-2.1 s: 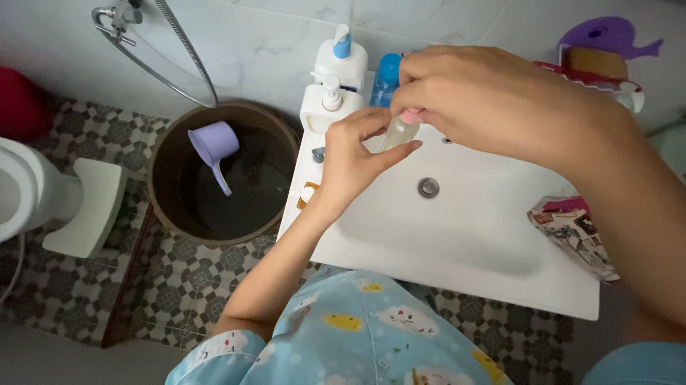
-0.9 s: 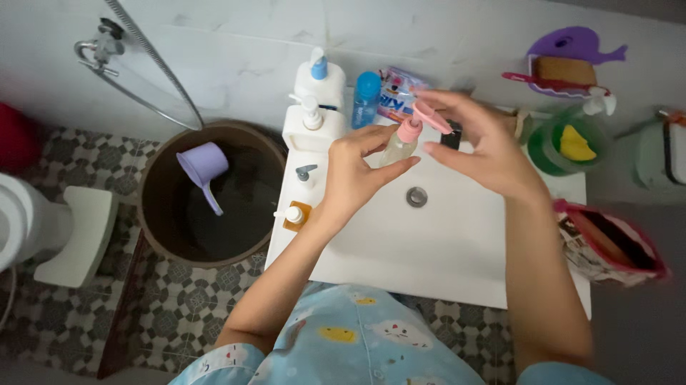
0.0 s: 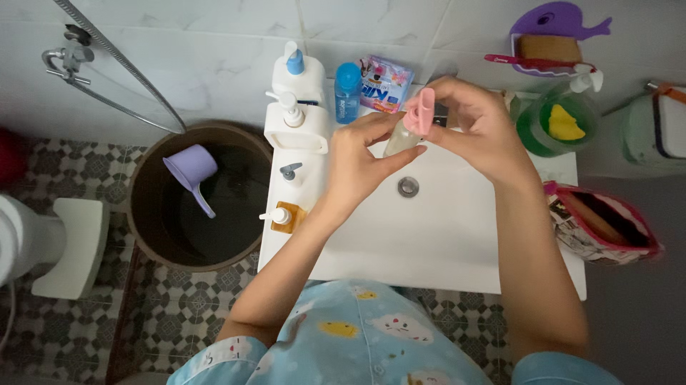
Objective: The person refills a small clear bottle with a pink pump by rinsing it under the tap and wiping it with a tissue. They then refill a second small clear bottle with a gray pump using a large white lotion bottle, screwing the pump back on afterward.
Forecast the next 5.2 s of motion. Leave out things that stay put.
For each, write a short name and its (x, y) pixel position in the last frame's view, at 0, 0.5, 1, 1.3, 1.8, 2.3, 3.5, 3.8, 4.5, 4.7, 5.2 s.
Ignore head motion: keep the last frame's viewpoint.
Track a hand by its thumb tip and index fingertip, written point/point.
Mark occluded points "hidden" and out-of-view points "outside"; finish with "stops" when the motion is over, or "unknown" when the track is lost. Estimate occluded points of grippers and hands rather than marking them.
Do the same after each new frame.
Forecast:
small clear bottle: (402, 141) (402, 139) (405, 136) (410, 139) (418, 148) stops
pink pump cap: (420, 113) (418, 110) (416, 106) (422, 110) (434, 120) (443, 120) (443, 126) stops
left hand: (420, 150)/(408, 116) (420, 148)/(406, 126) (421, 147)/(412, 116) (426, 150)/(415, 118) (433, 161)/(425, 125) (438, 163)/(428, 131) (438, 164)/(429, 130) (436, 163)/(431, 133) (437, 163)/(428, 141) (438, 162)/(427, 140) (438, 161)/(429, 134)
right hand: (417, 129)/(418, 108) (440, 124)/(425, 91) (460, 111)/(431, 99) (461, 110)/(425, 104) (433, 137)/(424, 110) (427, 144)/(448, 128) (440, 146)/(437, 113) (427, 144)/(440, 122) (429, 147)/(428, 127) stops

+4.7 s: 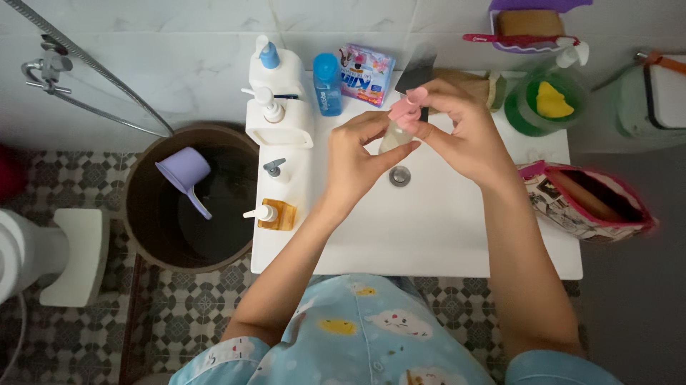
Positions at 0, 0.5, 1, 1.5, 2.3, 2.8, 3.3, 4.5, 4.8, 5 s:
left hand: (414, 145)/(402, 123) (413, 144)/(403, 116) (414, 144)/(403, 115) (412, 144)/(403, 117) (411, 147)/(404, 125) (413, 151)/(406, 131) (412, 148)/(407, 127) (411, 145)/(405, 120) (403, 144)/(399, 111) (404, 139)/(399, 108)
right hand: (405, 126)/(400, 110) (402, 124)/(399, 110) (407, 121)/(401, 103) (406, 121)/(404, 103) (410, 116)/(398, 104) (417, 115)/(408, 96) (411, 122)/(404, 107) (401, 126)/(415, 104) (398, 149)/(401, 93) (403, 155)/(405, 102)

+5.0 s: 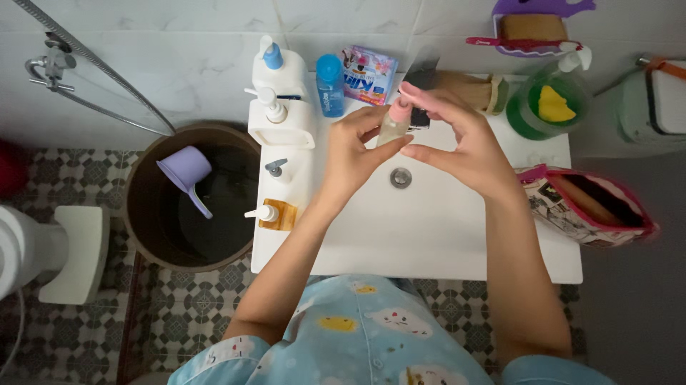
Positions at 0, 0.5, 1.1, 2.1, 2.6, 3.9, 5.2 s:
small clear bottle: (393, 130) (393, 130) (399, 143) (402, 147) (403, 144) (394, 143) (380, 146)
pink pump cap: (405, 102) (404, 102) (414, 115) (420, 114) (418, 118) (396, 119) (385, 124)
left hand: (407, 139)/(402, 109) (407, 140)/(402, 111) (414, 154)/(407, 135) (416, 155)/(413, 125) (416, 156)/(411, 133) (406, 148)/(395, 129) (387, 152)/(382, 132)
right hand: (406, 155)/(409, 103) (414, 149)/(406, 96) (410, 135)/(404, 117) (404, 137)/(422, 121) (407, 133)/(408, 123) (417, 135)/(427, 107) (379, 130)/(381, 125)

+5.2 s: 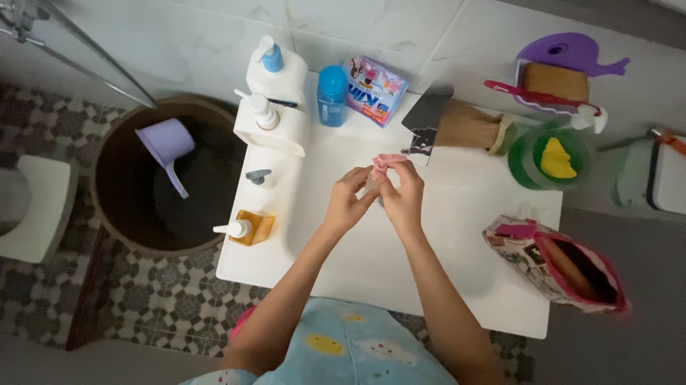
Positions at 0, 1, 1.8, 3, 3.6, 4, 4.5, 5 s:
small clear bottle: (373, 182) (386, 178) (414, 180) (410, 184) (410, 185) stops
pink pump cap: (382, 164) (379, 145) (410, 149) (411, 158) (407, 156) (409, 173) (402, 163) (405, 163)
chrome faucet lever: (427, 111) (427, 111) (445, 103) (455, 103) stops
left hand: (380, 189)/(377, 168) (390, 173)/(386, 162) (423, 173)/(418, 170) (418, 185)/(411, 173) (413, 179)/(408, 167) (414, 178)/(413, 168) (407, 172)/(405, 170) (416, 183)/(415, 176)
right hand: (374, 169)/(377, 163) (426, 137)/(451, 104) (446, 121)/(464, 82) (439, 175)/(440, 164) (403, 195)/(410, 180) (404, 196)/(408, 183) (407, 196)/(403, 189) (414, 195)/(413, 182)

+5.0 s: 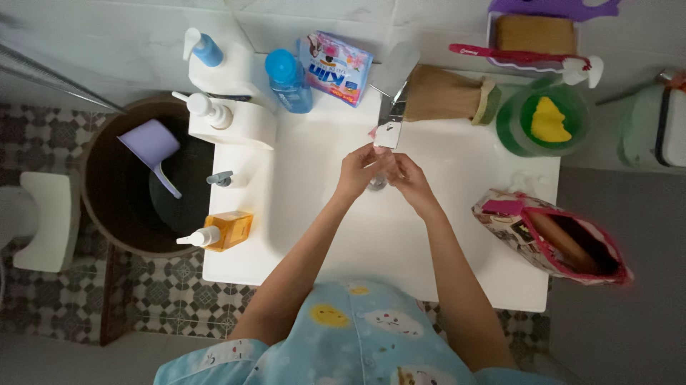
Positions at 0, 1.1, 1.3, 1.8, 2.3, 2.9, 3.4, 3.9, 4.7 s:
right hand: (387, 172)/(386, 158) (403, 160)/(385, 168) (385, 169)/(383, 161) (381, 163)/(376, 158) (378, 163)/(376, 151) (386, 174)/(389, 159) (387, 175)/(387, 163) (401, 167)/(388, 164) (378, 170)/(380, 148)

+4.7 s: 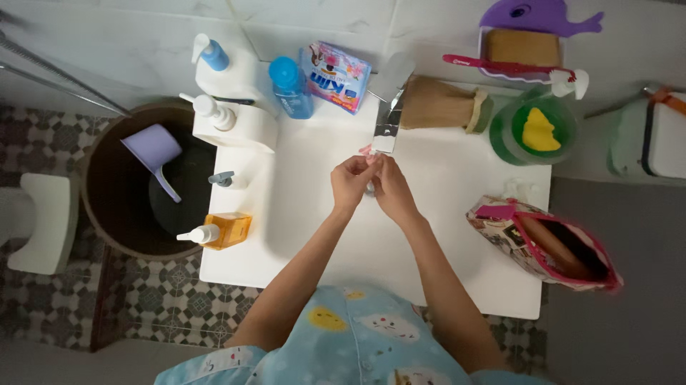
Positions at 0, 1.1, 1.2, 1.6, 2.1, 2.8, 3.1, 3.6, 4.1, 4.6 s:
small clear bottle: (373, 173) (371, 175) (374, 175) (376, 180) (371, 179) (375, 174) (376, 175) (363, 179) (381, 193) (425, 174)
pink pump cap: (368, 154) (365, 149) (364, 150) (364, 153) (361, 147) (370, 140) (375, 153) (364, 154) (371, 175) (431, 149)
left hand: (377, 162)/(373, 167) (370, 159)/(369, 157) (370, 160)/(368, 161) (372, 164)/(369, 165) (365, 157)/(367, 159) (378, 153)/(374, 150) (385, 153)/(380, 152) (369, 164)/(364, 160) (386, 179)/(384, 169) (433, 163)/(428, 157)
right hand: (372, 177)/(375, 156) (367, 183)/(372, 177) (367, 183)/(373, 176) (369, 182)/(371, 181) (376, 165)/(370, 160) (395, 149)/(397, 146) (416, 124)/(418, 107) (387, 133)/(379, 106) (378, 146)/(373, 119) (464, 151)/(467, 129)

